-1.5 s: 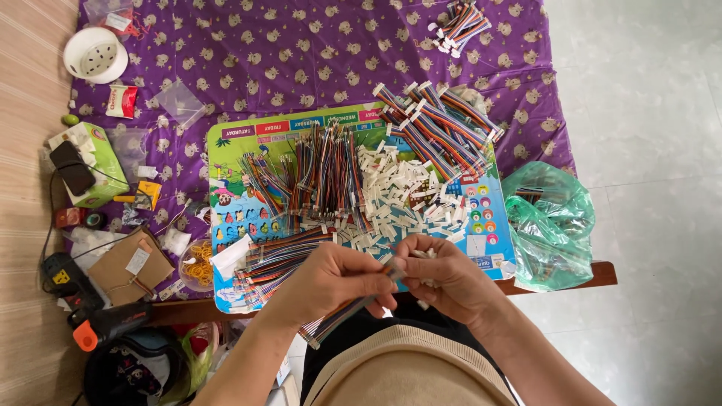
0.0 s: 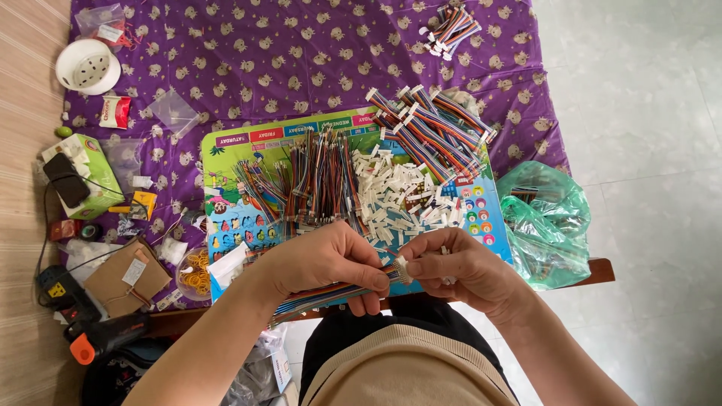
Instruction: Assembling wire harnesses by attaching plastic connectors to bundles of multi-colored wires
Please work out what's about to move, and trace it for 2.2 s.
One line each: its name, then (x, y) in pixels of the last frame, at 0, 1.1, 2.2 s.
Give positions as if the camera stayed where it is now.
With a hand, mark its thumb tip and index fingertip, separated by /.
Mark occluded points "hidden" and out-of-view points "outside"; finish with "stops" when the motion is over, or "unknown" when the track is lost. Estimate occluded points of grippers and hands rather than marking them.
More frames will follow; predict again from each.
multi-colored wire bundle: (333, 293) (329, 313) (346, 291)
handful of white connectors: (447, 266) (431, 274) (432, 277)
left hand: (389, 291)/(389, 296) (388, 298)/(388, 305) (379, 286)/(353, 300)
right hand: (410, 271)/(403, 264) (396, 283)/(393, 277) (397, 278)/(397, 277)

